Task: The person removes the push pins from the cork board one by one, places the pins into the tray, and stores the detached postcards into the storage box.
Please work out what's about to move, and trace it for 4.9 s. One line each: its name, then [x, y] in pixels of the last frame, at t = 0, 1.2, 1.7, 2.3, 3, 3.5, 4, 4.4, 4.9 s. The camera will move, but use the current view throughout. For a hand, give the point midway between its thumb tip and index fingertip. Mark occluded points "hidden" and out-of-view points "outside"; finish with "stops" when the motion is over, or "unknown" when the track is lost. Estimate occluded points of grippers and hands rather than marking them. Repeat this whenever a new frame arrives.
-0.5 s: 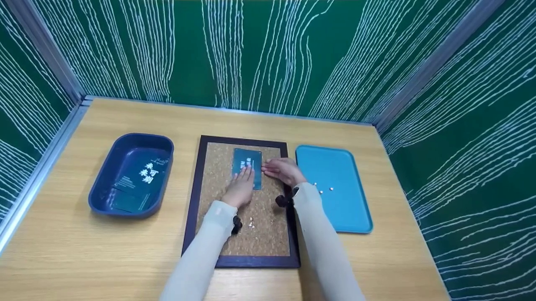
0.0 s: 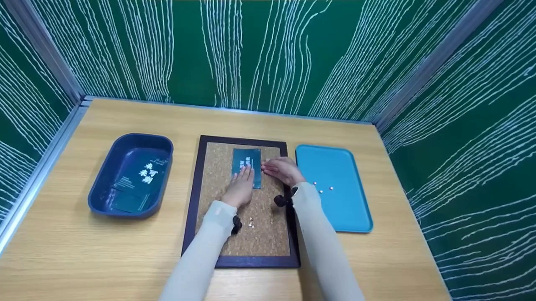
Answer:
teal postcard with white lettering: [247, 169] [246, 169] [247, 169] [247, 169] [246, 169] [247, 169] [247, 168] [243, 163] [222, 153]
left hand: [264, 174] [263, 174] [254, 169] [145, 153] [101, 179] stops
right hand: [275, 161] [271, 164] [271, 165] [271, 166] [271, 166] [270, 165] [271, 165] [268, 159] [249, 150]

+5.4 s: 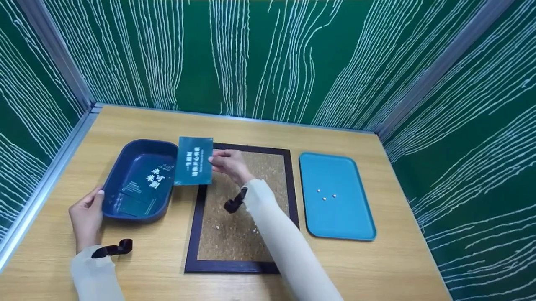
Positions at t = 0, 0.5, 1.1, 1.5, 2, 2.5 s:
teal postcard with white lettering: [194, 161] [168, 166] [152, 174] [149, 177] [148, 183] [149, 184]
right hand: [221, 156] [196, 160] [180, 166] [175, 170] [177, 175] [185, 174]

